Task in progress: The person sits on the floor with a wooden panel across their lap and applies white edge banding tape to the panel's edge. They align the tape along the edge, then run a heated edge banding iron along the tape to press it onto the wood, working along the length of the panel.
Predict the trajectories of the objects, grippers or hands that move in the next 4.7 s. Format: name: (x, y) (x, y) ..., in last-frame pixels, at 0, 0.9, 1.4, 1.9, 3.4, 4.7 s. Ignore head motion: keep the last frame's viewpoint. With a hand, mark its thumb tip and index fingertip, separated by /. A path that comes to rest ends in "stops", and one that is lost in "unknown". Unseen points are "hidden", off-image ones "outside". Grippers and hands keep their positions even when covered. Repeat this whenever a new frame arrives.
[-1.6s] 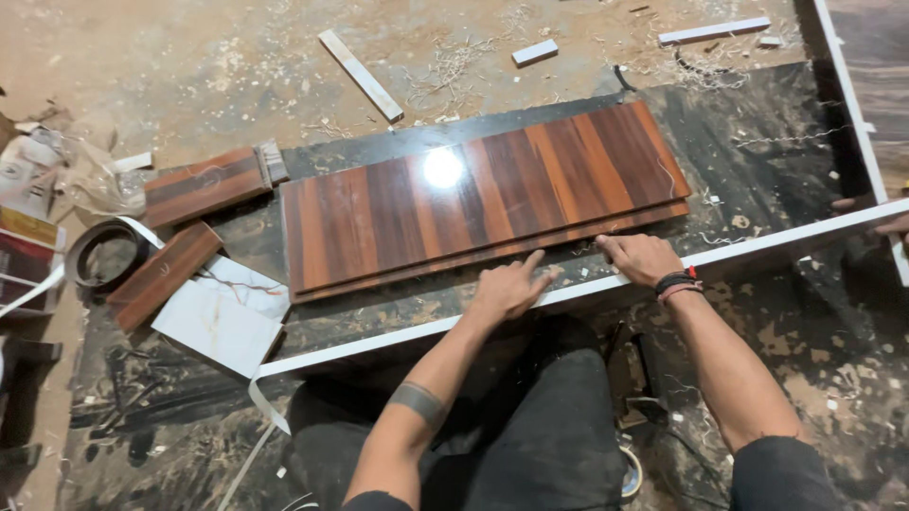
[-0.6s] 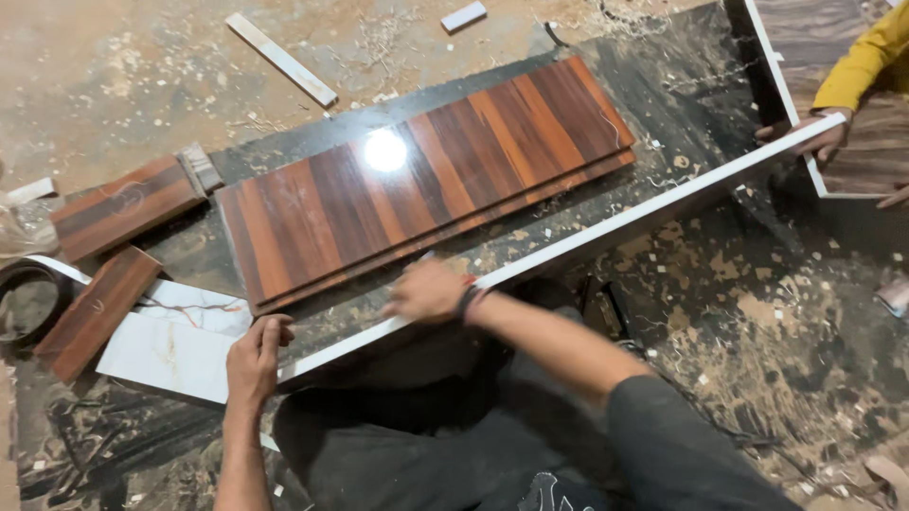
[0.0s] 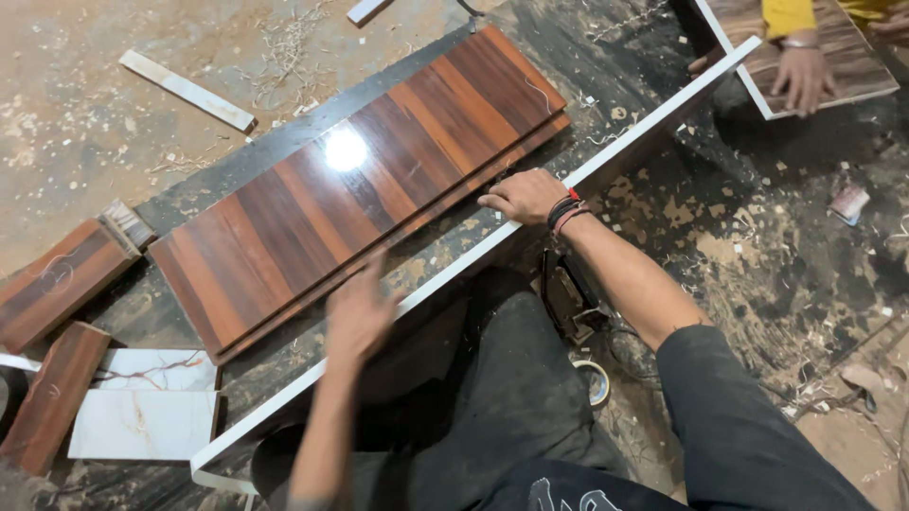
white edge banding tape: (412, 301) (390, 318) (378, 329) (356, 344) (332, 363) (368, 328)
left hand: (401, 298)/(373, 253) (300, 405)/(270, 380) (279, 382)/(263, 357) (445, 271)/(434, 257) (420, 283)/(374, 239) (275, 421)/(217, 380)
right hand: (483, 200)/(495, 203) (288, 395)/(264, 353) (498, 198)/(500, 186) (499, 193)/(506, 188) (415, 245)/(408, 240) (496, 194)/(497, 178)

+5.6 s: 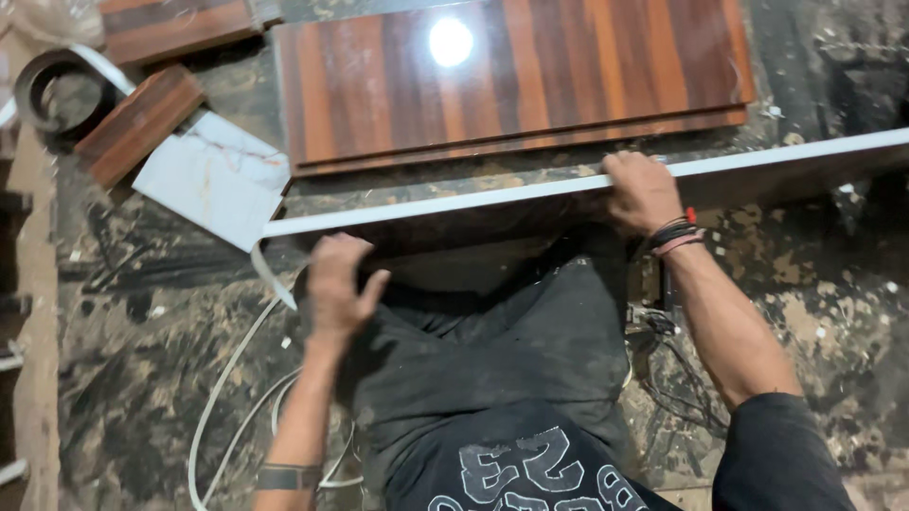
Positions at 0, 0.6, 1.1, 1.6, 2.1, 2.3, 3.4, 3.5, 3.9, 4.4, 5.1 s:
long dark wood-grain panel: (568, 206) (387, 203) (305, 149) (375, 88) (390, 93) (406, 70) (525, 258) (523, 271) (491, 266) (474, 271) (527, 293)
white edge banding tape: (270, 277) (166, 363) (144, 391) (178, 356) (239, 42) (289, 9) (477, 375) (472, 381) (432, 368) (503, 347) (792, 394)
left hand: (387, 271)/(367, 244) (476, 208)/(464, 181) (333, 190)/(328, 169) (223, 65)/(195, 45) outside outside (409, 262)/(373, 243) (404, 269)/(371, 249) (305, 251)/(268, 237) (458, 281)/(456, 228) (760, 298)/(784, 252)
right hand: (612, 192)/(610, 172) (461, 220)/(472, 193) (494, 203)/(528, 171) (476, 76)/(503, 51) (501, 64)/(504, 41) (513, 73)/(515, 46) (716, 296)/(702, 260) (760, 318)/(730, 284) (670, 311)/(660, 281) (725, 314)/(786, 311) outside

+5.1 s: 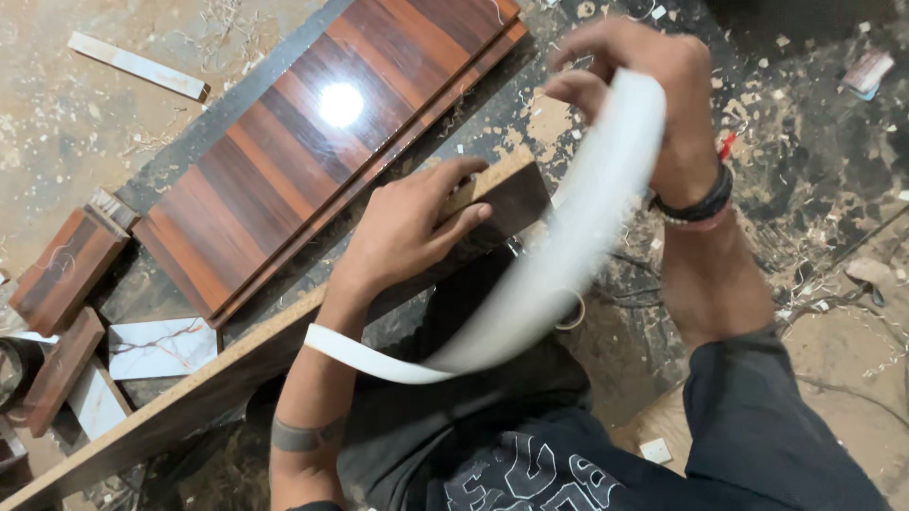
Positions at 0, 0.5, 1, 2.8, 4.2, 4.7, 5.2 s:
long dark wood-grain panel: (263, 355) (261, 352) (305, 313) (382, 242) (390, 245) (375, 253) (343, 257)
white edge banding tape: (547, 277) (297, 157) (446, 144) (464, 177) (456, 160) (450, 161) (424, 178)
edge banding iron: (535, 239) (535, 239) (535, 239) hidden (562, 203) (542, 181) (582, 166)
left hand: (484, 215)/(481, 164) (510, 190)/(496, 158) (547, 150)/(528, 137) (550, 163)/(530, 154) (535, 153)/(520, 146) (531, 141)/(511, 137) (495, 132)/(489, 120)
right hand: (553, 70)/(556, 53) (399, 131)/(357, 112) (578, 124)/(567, 111) unknown

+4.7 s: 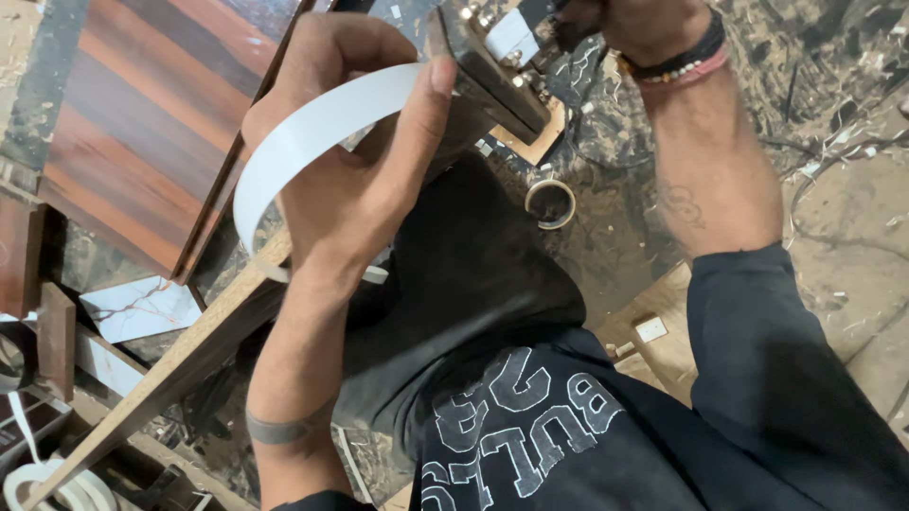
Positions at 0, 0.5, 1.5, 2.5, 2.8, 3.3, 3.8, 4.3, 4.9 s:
long dark wood-grain panel: (227, 319) (184, 332) (212, 323) (237, 307) (247, 302) (247, 303) (202, 331) (210, 323) (210, 321)
white edge banding tape: (313, 131) (272, 178) (246, 174) (254, 171) (269, 180) (269, 178) (248, 173) (252, 168) (253, 167)
edge banding iron: (500, 60) (544, 35) (521, 46) (534, 66) (547, 78) (543, 70) (503, 35) (500, 41) (507, 44)
left hand: (437, 67)/(405, 61) (360, 82)/(349, 55) (351, 32)/(383, 65) (394, 64)/(399, 60) (417, 80)/(409, 56) (397, 71)/(408, 40) (331, 44)/(343, 30) (342, 30)/(350, 26) (342, 33)/(353, 25)
right hand: outside/(602, 11) outside outside outside/(597, 19) (572, 15)/(603, 33) (573, 11)/(596, 34) outside outside outside

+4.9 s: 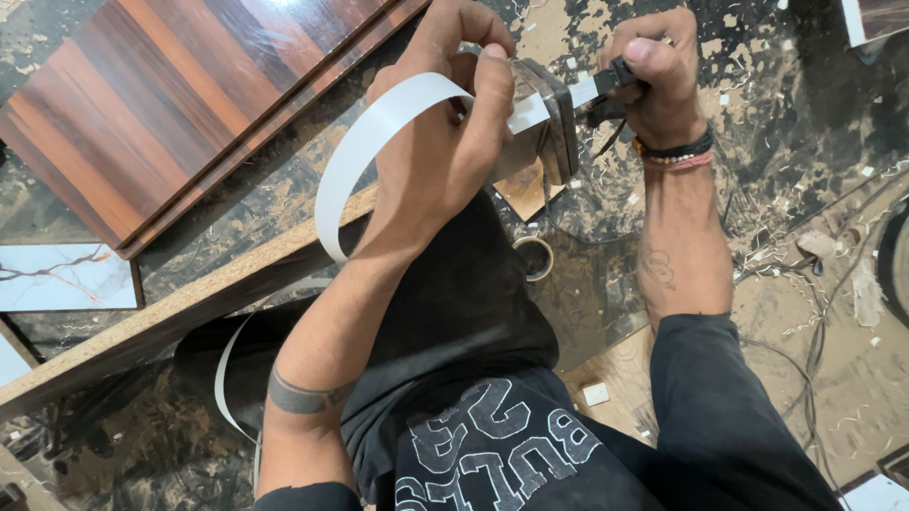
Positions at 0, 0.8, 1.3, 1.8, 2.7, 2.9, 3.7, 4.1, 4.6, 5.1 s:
long dark wood-grain panel: (277, 264) (281, 265) (291, 265) (294, 269) (273, 278) (275, 278) (253, 281) (269, 285) (252, 285) (253, 301)
edge banding iron: (575, 105) (570, 115) (565, 167) (554, 196) (521, 199) stops
left hand: (499, 48)/(503, 47) (497, 49)/(500, 50) (492, 56)/(495, 51) (493, 63)/(488, 51) (492, 75)/(494, 76) (493, 69)/(494, 77) (481, 70)/(486, 72) stops
right hand: (639, 52)/(622, 87) (615, 67)/(608, 98) (576, 138)/(593, 156) (552, 148)/(562, 167) (566, 140)/(527, 108) (565, 133)/(528, 114) (524, 106)/(477, 107) (550, 22)/outside (526, 62)/(459, 74) outside

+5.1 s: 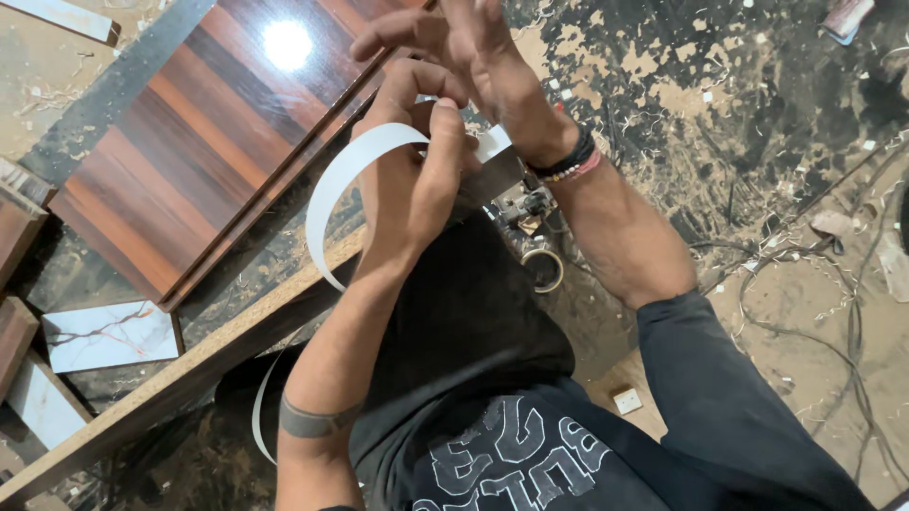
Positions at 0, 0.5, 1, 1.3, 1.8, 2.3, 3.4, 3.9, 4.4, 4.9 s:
long dark wood-grain panel: (270, 318) (277, 314) (274, 309) (270, 310) (274, 302) (265, 306) (282, 292) (271, 305) (261, 319) (257, 314)
white edge banding tape: (344, 168) (340, 168) (331, 163) (325, 159) (325, 156) (323, 157) (277, 284) (278, 304) (255, 309) (256, 290)
left hand: (449, 100)/(456, 99) (444, 103)/(452, 107) (436, 98)/(444, 94) (432, 94)/(440, 94) (434, 87)/(443, 77) (453, 89)/(453, 81) (194, 375)/(166, 381) (228, 364)/(210, 354) (171, 381)/(177, 358) (217, 370)/(199, 358)
right hand: (504, 26)/outside (493, 91)/(453, 141) (515, 70)/(444, 60) (521, 120)/(477, 78) (529, 134)/(494, 61) (510, 157)/(465, 22) (451, 121)/(454, 95) (442, 143)/(422, 103) (371, 206)/(354, 187) (358, 211)/(344, 195)

